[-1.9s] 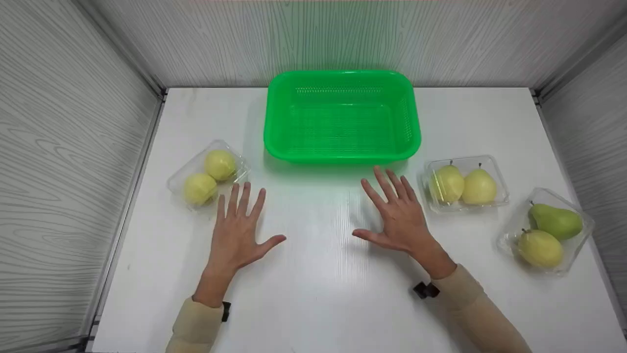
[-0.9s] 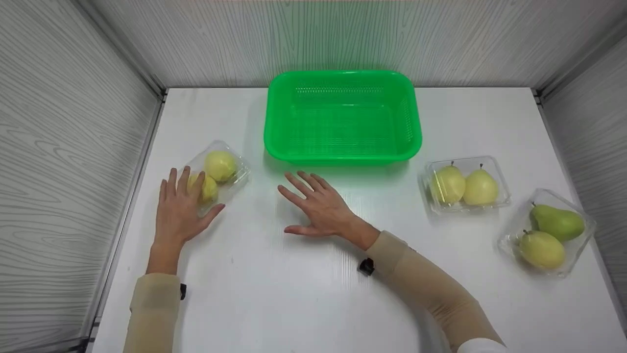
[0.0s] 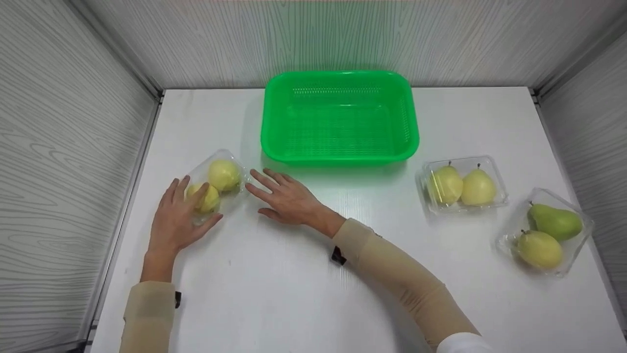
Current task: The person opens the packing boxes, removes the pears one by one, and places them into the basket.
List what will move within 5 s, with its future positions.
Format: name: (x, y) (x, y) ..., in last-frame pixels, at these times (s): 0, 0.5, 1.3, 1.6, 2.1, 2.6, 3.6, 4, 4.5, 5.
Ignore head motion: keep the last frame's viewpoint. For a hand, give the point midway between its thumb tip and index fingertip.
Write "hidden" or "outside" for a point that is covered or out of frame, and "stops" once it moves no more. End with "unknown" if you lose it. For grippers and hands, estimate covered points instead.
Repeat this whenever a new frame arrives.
clear plastic clamshell box: (213, 186) (224, 194) (239, 200) (245, 203) (254, 205) (265, 208) (290, 210) (300, 211) (315, 213) (325, 213)
yellow pear: (224, 176) (236, 183) (251, 190) (257, 193) (267, 194) (278, 199) (305, 203) (315, 206) (330, 208) (340, 210)
yellow pear: (204, 197) (213, 205) (228, 209) (234, 211) (242, 213) (252, 215) (276, 216) (286, 216) (301, 216) (311, 216)
left hand: (210, 196) (221, 204) (234, 211) (240, 213) (248, 215) (258, 219) (282, 222) (291, 222) (304, 223) (314, 223)
right hand: (249, 194) (251, 193) (262, 199) (269, 202) (277, 206) (289, 211) (315, 218) (325, 221) (339, 224) (350, 226)

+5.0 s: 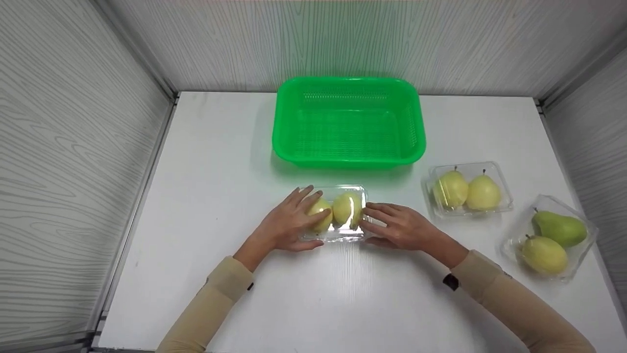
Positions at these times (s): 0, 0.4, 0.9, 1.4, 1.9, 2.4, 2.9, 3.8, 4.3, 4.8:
left hand: (322, 222) (325, 221) (331, 223) (335, 227) (331, 227) (328, 224) (301, 226) (314, 232) (319, 232) (322, 230)
right hand: (357, 226) (360, 227) (366, 222) (363, 217) (363, 220) (364, 221) (365, 218) (370, 223) (369, 227) (367, 229)

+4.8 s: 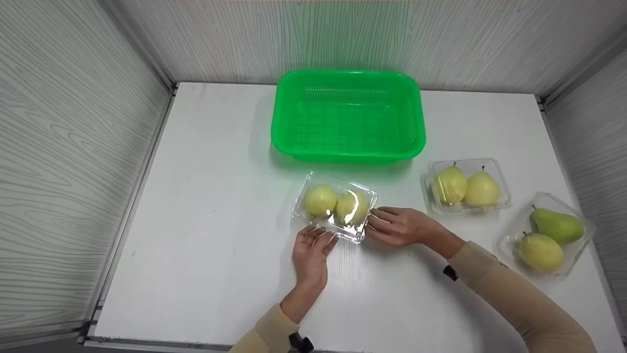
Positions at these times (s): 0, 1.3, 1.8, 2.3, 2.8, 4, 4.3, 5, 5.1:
right hand: (365, 223) (364, 224) (365, 221) (365, 214) (362, 217) (364, 219) (365, 218) (370, 198) (372, 194)

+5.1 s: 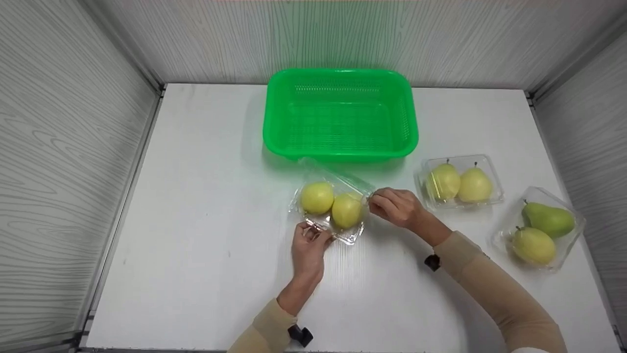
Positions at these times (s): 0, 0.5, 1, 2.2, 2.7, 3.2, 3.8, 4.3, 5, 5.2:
yellow pear: (347, 210) (347, 210) (347, 210) (347, 210) (347, 210) (347, 210) (342, 220) (339, 222) stops
left hand: (321, 222) (319, 223) (317, 226) (315, 228) stops
right hand: (367, 193) (373, 181) (381, 172) (384, 167) (372, 177) (342, 200) (333, 222) (331, 227) (329, 229) (326, 228)

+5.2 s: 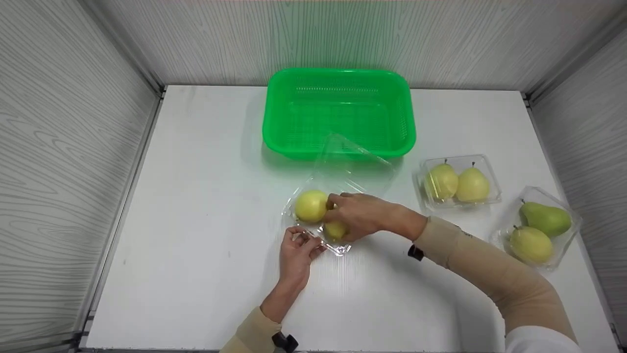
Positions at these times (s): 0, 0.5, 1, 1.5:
yellow pear: (337, 223) (338, 221) (347, 200) (362, 153)
right hand: (325, 228) (327, 226) (338, 205) (352, 157)

